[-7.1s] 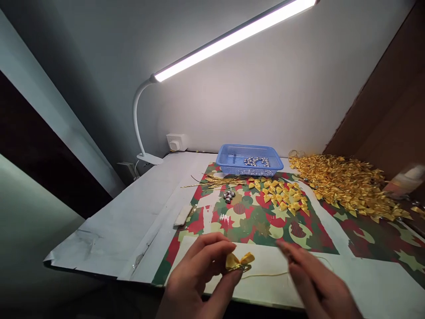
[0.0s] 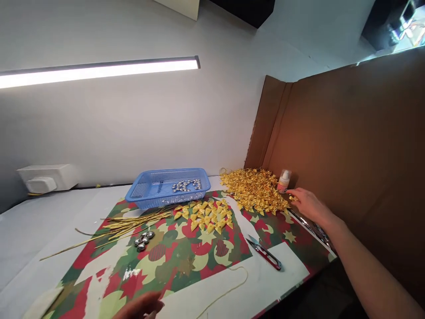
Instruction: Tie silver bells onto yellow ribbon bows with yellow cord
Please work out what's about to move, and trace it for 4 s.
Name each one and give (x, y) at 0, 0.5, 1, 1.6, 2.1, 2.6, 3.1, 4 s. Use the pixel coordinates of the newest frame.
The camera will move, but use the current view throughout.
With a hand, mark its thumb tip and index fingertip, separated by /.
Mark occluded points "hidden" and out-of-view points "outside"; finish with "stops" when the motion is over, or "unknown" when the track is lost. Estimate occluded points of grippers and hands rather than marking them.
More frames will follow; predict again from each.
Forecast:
yellow ribbon bow with silver bell: (292, 198) (288, 209) (288, 209) (288, 209) (288, 209) (288, 209) (288, 209) hidden
yellow cord: (229, 291) outside outside outside outside outside outside outside
right hand: (286, 200)/(284, 194) (235, 263)/(232, 273) (230, 278)/(233, 284) (239, 277)/(238, 283) (234, 255)/(235, 258) (227, 266)/(228, 249) (184, 316)/outside outside

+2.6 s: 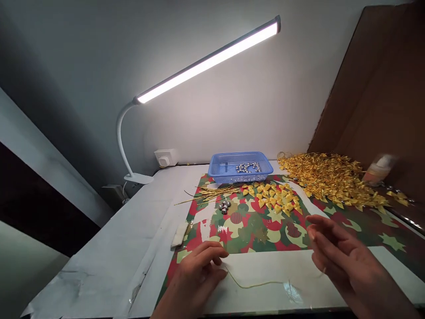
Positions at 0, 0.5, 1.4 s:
yellow cord: (262, 284) (257, 291) (244, 278)
left hand: (221, 269)/(232, 261) (220, 278)/(231, 266) (223, 268)/(238, 279)
right hand: (312, 234)/(306, 221) (273, 258)/(264, 263) (247, 285)/(254, 302)

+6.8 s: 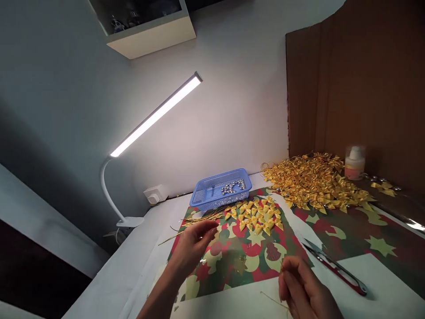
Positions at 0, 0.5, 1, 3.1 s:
yellow ribbon bow: hidden (241, 221) (265, 269) outside
left hand: (220, 226)/(222, 228) (244, 221)/(242, 218) (262, 271)/(256, 282) outside

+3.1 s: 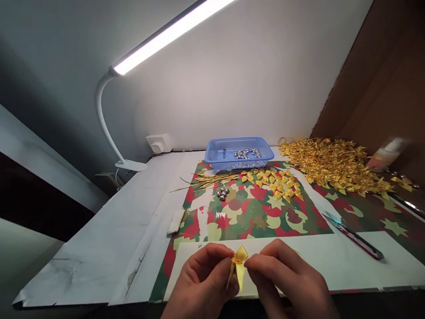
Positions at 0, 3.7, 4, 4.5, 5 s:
yellow cord: hidden (283, 273) (269, 265) (262, 266) (262, 265)
yellow ribbon bow: (238, 264) (244, 241) (248, 244) (243, 245) (243, 245)
left hand: (236, 256)/(232, 258) (238, 240)/(240, 233) (240, 243)/(248, 245) (225, 195)/(224, 194) (229, 197)/(229, 195)
right hand: (257, 268)/(246, 277) (311, 230)/(305, 231) (280, 232)/(276, 240) (280, 236)/(275, 248) (279, 238)/(274, 249)

